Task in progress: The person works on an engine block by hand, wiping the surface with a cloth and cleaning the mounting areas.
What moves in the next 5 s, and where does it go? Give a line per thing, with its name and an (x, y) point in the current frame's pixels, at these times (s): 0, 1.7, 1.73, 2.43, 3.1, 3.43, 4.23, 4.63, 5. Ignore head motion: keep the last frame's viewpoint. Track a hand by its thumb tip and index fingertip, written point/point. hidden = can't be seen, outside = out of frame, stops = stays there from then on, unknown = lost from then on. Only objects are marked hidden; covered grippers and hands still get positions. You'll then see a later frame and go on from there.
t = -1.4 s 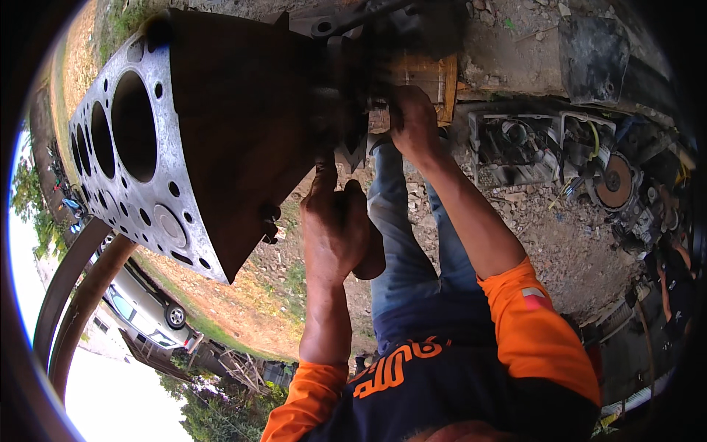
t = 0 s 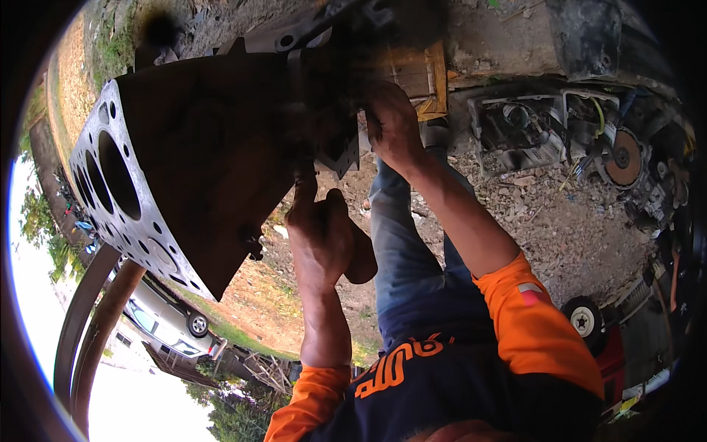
dark cleaning cloth: (365, 102) (371, 24) (369, 21) (373, 18) (371, 31) (381, 55) (374, 113) (363, 135) (364, 136)
right hand: (374, 107)/(364, 87) (368, 27)/(368, 18) (363, 24)/(363, 16) (364, 26)/(364, 17) (362, 45)/(358, 36) (372, 63)/(362, 54) (377, 107)/(370, 100) (366, 130)/(358, 114) (361, 135)/(351, 124)

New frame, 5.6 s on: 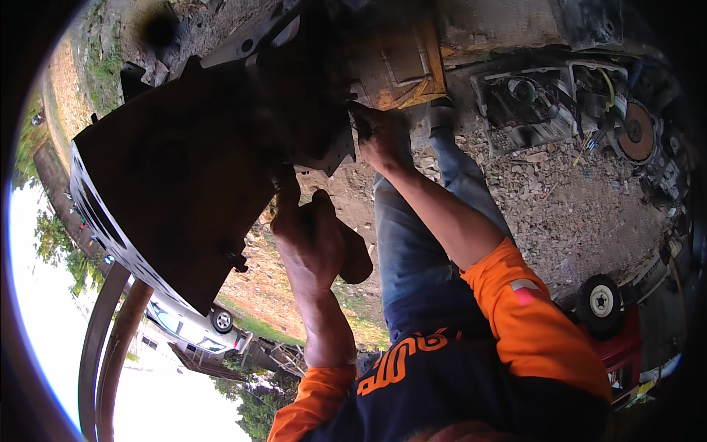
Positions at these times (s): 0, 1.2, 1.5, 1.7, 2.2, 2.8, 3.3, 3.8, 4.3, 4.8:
dark cleaning cloth: (358, 119) (360, 124) (356, 127) (357, 127) (363, 134) (361, 145) (354, 157) (352, 166) (327, 167) (330, 169)
right hand: (366, 129)/(350, 117) (354, 125)/(344, 106) (352, 116)/(341, 106) (354, 120)/(343, 108) (358, 134)/(357, 132) (357, 145)/(356, 141) (350, 159)/(346, 147) (353, 165)/(348, 154) (331, 176)/(322, 159) (335, 176)/(329, 158)

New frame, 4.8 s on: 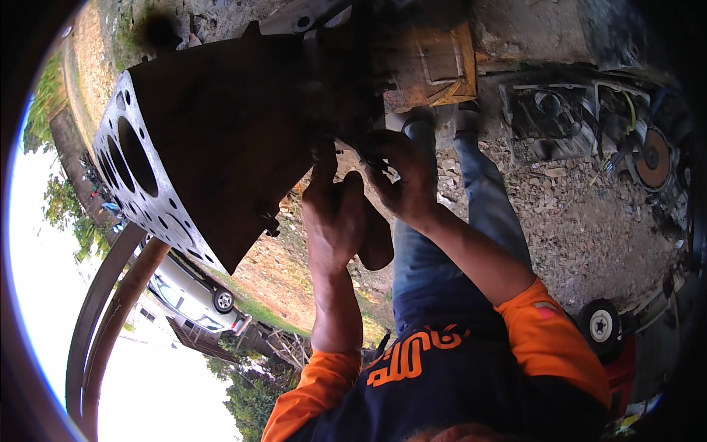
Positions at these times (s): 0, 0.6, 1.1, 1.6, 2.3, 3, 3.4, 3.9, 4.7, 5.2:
dark cleaning cloth: (365, 152) (353, 150) (379, 150) (375, 158) (362, 144) (383, 148) (385, 135) (373, 144) (362, 142) (351, 131)
dark brown sandpaper roll: (374, 239) (371, 239) (368, 237) (362, 234) (344, 230) (338, 229) (342, 227) (341, 228) (339, 232) (336, 231)
left hand: (353, 178)/(333, 139) (344, 177)/(325, 143) (343, 170)/(324, 133) (340, 170)/(325, 128) (332, 177)/(325, 130) (329, 176)/(315, 121) (333, 178)/(322, 120) (328, 179)/(315, 125) (329, 178)/(323, 128) (323, 180)/(323, 140)
right hand: (368, 161)/(366, 142) (359, 164)/(347, 141) (391, 131)/(390, 119) (361, 174)/(377, 139) (367, 151)/(372, 134) (378, 150)/(387, 131) (379, 150)/(381, 124) (367, 162)/(373, 129) (364, 162)/(359, 129) (361, 167)/(354, 131)

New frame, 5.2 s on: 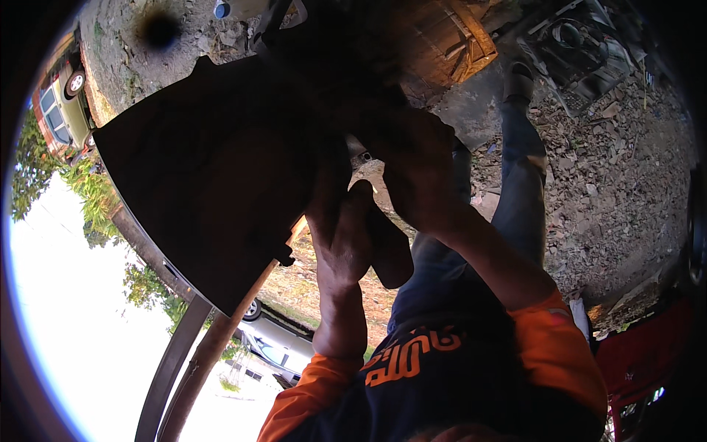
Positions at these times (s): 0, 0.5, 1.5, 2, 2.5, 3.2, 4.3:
dark cleaning cloth: (362, 128) (386, 139) (348, 111) (361, 127) (351, 126) (293, 35) (311, 58)
left hand: (356, 196)/(339, 151) (349, 189)/(351, 162) (351, 188)/(345, 154) (358, 195)/(354, 166) (366, 198)/(359, 171) (364, 196)/(360, 178) (368, 198)/(364, 170)
right hand: (395, 166)/(362, 125) (405, 166)/(376, 130) (370, 149)/(335, 114) (375, 165)/(348, 128) (379, 145)/(340, 110) (314, 36)/(291, 11) (342, 72)/(314, 47)

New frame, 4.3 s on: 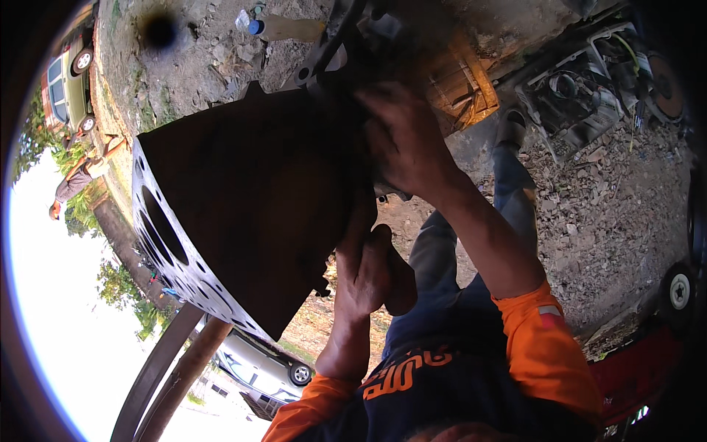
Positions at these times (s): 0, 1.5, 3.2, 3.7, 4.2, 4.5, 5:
dark cleaning cloth: (351, 97) (377, 35) (374, 30) (358, 46) (373, 63) (354, 77) (353, 108)
left hand: (383, 234)/(384, 209) (374, 245)/(360, 212) (380, 242)/(369, 207) (379, 239)/(368, 204) (377, 236)/(363, 203) (374, 228)/(365, 193) (374, 229)/(364, 195)
right hand: (377, 116)/(356, 88) (378, 41)/(379, 41) (376, 37)/(371, 25) (371, 56)/(362, 35) (384, 87)/(375, 58) (375, 90)/(364, 62) (374, 116)/(355, 81)

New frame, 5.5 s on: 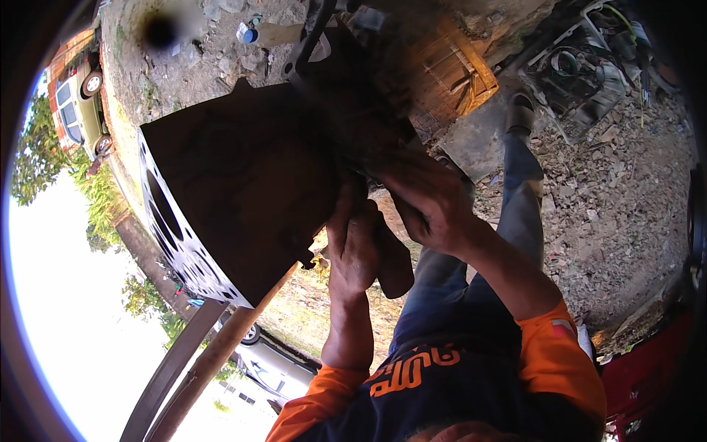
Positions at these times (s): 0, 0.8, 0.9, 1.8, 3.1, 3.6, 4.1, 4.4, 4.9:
dark cleaning cloth: (376, 168) (416, 163) (436, 168) (417, 140) (423, 142) (429, 172) (427, 160) (416, 156) (424, 157)
left hand: (367, 216)/(368, 193) (360, 216)/(351, 199) (358, 216)/(349, 196) (359, 214)/(352, 176) (361, 216)/(354, 184) (361, 212)/(348, 174) (357, 216)/(347, 183) (356, 220)/(348, 189) (355, 210)/(337, 174)
right hand: (397, 187)/(373, 156) (438, 185)/(424, 159) (442, 181)/(428, 157) (415, 137)/(399, 117) (423, 133)/(407, 115) (444, 190)/(426, 163) (432, 179)/(422, 155) (427, 180)/(414, 149) (427, 172)/(419, 148)

